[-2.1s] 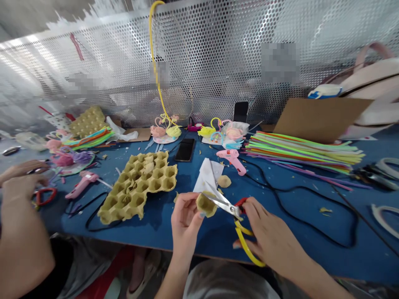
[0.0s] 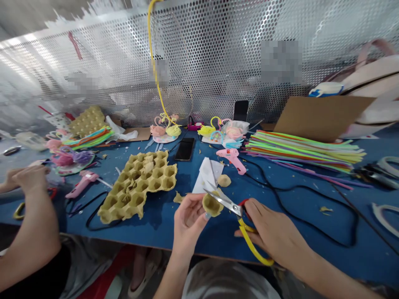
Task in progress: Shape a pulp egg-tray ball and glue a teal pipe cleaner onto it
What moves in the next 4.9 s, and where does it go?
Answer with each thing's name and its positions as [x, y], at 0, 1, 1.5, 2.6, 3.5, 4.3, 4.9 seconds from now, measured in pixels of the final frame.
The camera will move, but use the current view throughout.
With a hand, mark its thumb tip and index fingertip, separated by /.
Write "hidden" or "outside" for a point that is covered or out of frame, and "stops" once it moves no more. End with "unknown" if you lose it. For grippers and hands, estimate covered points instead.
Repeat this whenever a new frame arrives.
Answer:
olive pulp egg-tray cup: [213, 203] [204, 201] [211, 204] [213, 205] [209, 191] [234, 201] [235, 202]
red and yellow handled scissors: [241, 213] [247, 213] [242, 209] [249, 211] [274, 188] [255, 196] [256, 198]
left hand: [209, 211]/[206, 198] [194, 200]/[201, 193] [204, 207]/[205, 194] [203, 202]/[209, 195] [201, 192]/[206, 185] [233, 210]/[226, 196] [233, 207]/[228, 195]
right hand: [235, 223]/[246, 218] [239, 234]/[252, 221] [237, 237]/[247, 210] [247, 212]/[256, 200] [260, 200]/[259, 181] [253, 203]/[259, 192] [255, 202]/[262, 194]

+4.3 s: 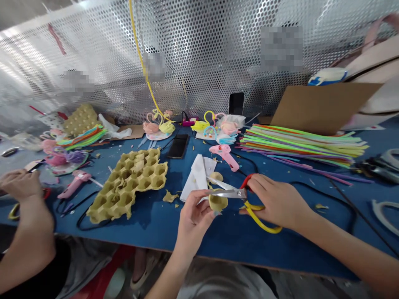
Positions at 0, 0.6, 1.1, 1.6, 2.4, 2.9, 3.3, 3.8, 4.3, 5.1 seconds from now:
olive pulp egg-tray cup: [218, 201] [219, 202] [216, 201] [215, 200] [219, 206] [217, 206] [212, 206] [206, 203] [210, 204] [204, 202]
red and yellow handled scissors: [243, 194] [245, 196] [245, 197] [245, 196] [244, 198] [243, 201] [243, 204] stops
left hand: [216, 211]/[210, 196] [215, 208]/[213, 195] [210, 205]/[211, 194] [209, 203]/[210, 195] [212, 208]/[214, 197] [207, 204]/[212, 203] [201, 203]/[208, 203] [209, 210]/[202, 198] [212, 210]/[208, 204] [210, 213]/[202, 196]
right hand: [241, 202]/[248, 191] [243, 202]/[251, 193] [244, 208]/[253, 192] [242, 206]/[253, 194] [239, 209]/[249, 193] [241, 209]/[249, 197] [240, 212]/[250, 203] [239, 214]/[249, 204] [237, 219]/[248, 203] [239, 217]/[250, 207]

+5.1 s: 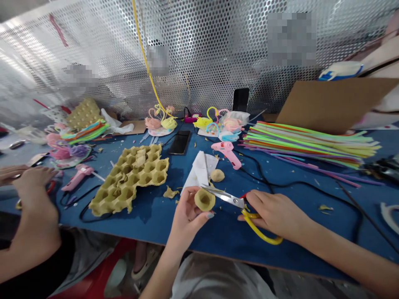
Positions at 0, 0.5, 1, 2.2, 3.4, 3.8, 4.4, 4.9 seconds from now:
olive pulp egg-tray cup: [204, 199] [209, 204] [204, 201] [214, 207] [182, 214] [187, 218] [194, 223] [194, 222]
red and yellow handled scissors: [242, 203] [241, 203] [242, 205] [242, 203] [309, 184] [288, 177] stops
jagged pulp scrap: hidden hidden hidden hidden [206, 187] [206, 187] [208, 185] [163, 183]
left hand: [210, 210]/[202, 193] [212, 212]/[205, 203] [203, 204]/[207, 199] [210, 207]/[218, 205] [180, 223]/[181, 206] unknown
right hand: [240, 216]/[251, 206] [239, 223]/[249, 202] [242, 223]/[250, 207] [238, 223]/[249, 203] [304, 191]/[311, 186] [231, 200]/[223, 182] [214, 185]/[213, 188] [169, 176]/[168, 177]

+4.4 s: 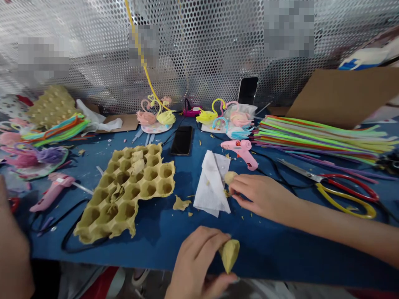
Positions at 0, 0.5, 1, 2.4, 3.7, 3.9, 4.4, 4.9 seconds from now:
folded white tissue: [212, 184] [212, 184] [211, 185] [210, 180] [218, 192] [221, 192] stops
large pulp scrap: [181, 203] [181, 203] [181, 203] [181, 203] [181, 203] [175, 205] [160, 203] [163, 203]
jagged pulp scrap: [228, 194] [175, 196] [164, 223] stops
left hand: [241, 289]/[231, 237] [240, 283]/[230, 236] [240, 284]/[229, 237] [237, 286]/[228, 237] [237, 285]/[229, 238] [237, 283]/[229, 237] [237, 282]/[227, 238] [236, 275]/[227, 234]
right hand: [237, 194]/[237, 197] [188, 192]/[186, 192] [210, 184]/[211, 181] [188, 200]/[188, 200] [194, 189]/[195, 194] [185, 198]/[183, 201] [176, 231]/[176, 222] [253, 206]/[249, 198]

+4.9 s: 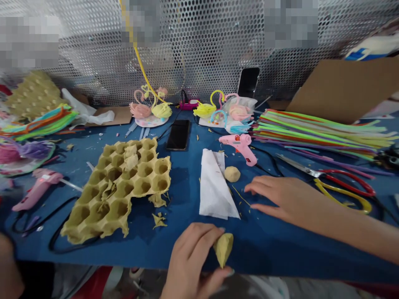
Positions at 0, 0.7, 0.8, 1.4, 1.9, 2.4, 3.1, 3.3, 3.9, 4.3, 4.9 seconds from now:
olive pulp egg-tray cup: [224, 248] [223, 238] [220, 234] [221, 233] [221, 234] [221, 237] [220, 235] [223, 237] [222, 236] [220, 229] [225, 234]
thin pulp strip: [241, 196] [241, 196] [241, 196] [239, 192] [193, 186] [189, 197] [181, 214] stops
left hand: [235, 277]/[225, 233] [227, 250]/[223, 225] [223, 243]/[220, 221] [221, 243]/[220, 222] [221, 242]/[220, 221] [222, 245]/[220, 223] [221, 244]/[220, 223] [222, 244]/[222, 223] [223, 243]/[221, 222] [220, 237]/[219, 217] [226, 244]/[226, 221]
right hand: [252, 203]/[248, 195] [269, 213]/[266, 217] [265, 209]/[265, 216] [246, 193]/[246, 195] [203, 187]/[201, 189] [238, 190]/[237, 185] [213, 176]/[211, 179] [234, 189]/[233, 184] [234, 189]/[234, 186] [232, 183]/[233, 184] [205, 179]/[202, 183]

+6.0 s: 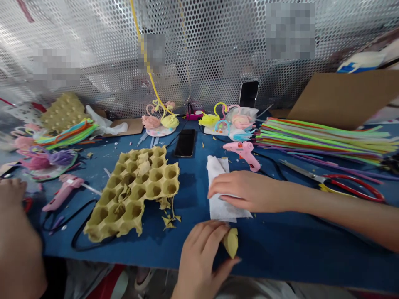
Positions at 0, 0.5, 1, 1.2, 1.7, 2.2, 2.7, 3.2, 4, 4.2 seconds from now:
olive pulp egg-tray cup: [231, 242] [234, 246] outside [312, 268] [245, 185] [233, 180] [227, 174] [224, 172] [227, 178] [230, 180]
pink hot glue gun: [244, 151] [244, 151] [244, 151] [244, 151] [244, 152] [270, 152] [273, 167] [279, 167] [270, 163] [272, 163]
left hand: [238, 255]/[232, 228] [242, 266]/[237, 235] outside/[326, 290] outside/[319, 259] [251, 197]/[243, 175] [241, 193]/[232, 175] [233, 183]/[227, 168] [229, 181]/[225, 165] [227, 188]/[235, 174] [230, 189]/[237, 175]
right hand: [221, 198]/[211, 203] [303, 230]/[291, 226] [318, 217]/[310, 215] [315, 206]/[302, 200] [257, 167]/[257, 150] [273, 168]/[271, 153] [277, 176]/[271, 182] [281, 174]/[266, 175] [275, 171]/[284, 160] [271, 196]/[266, 191]

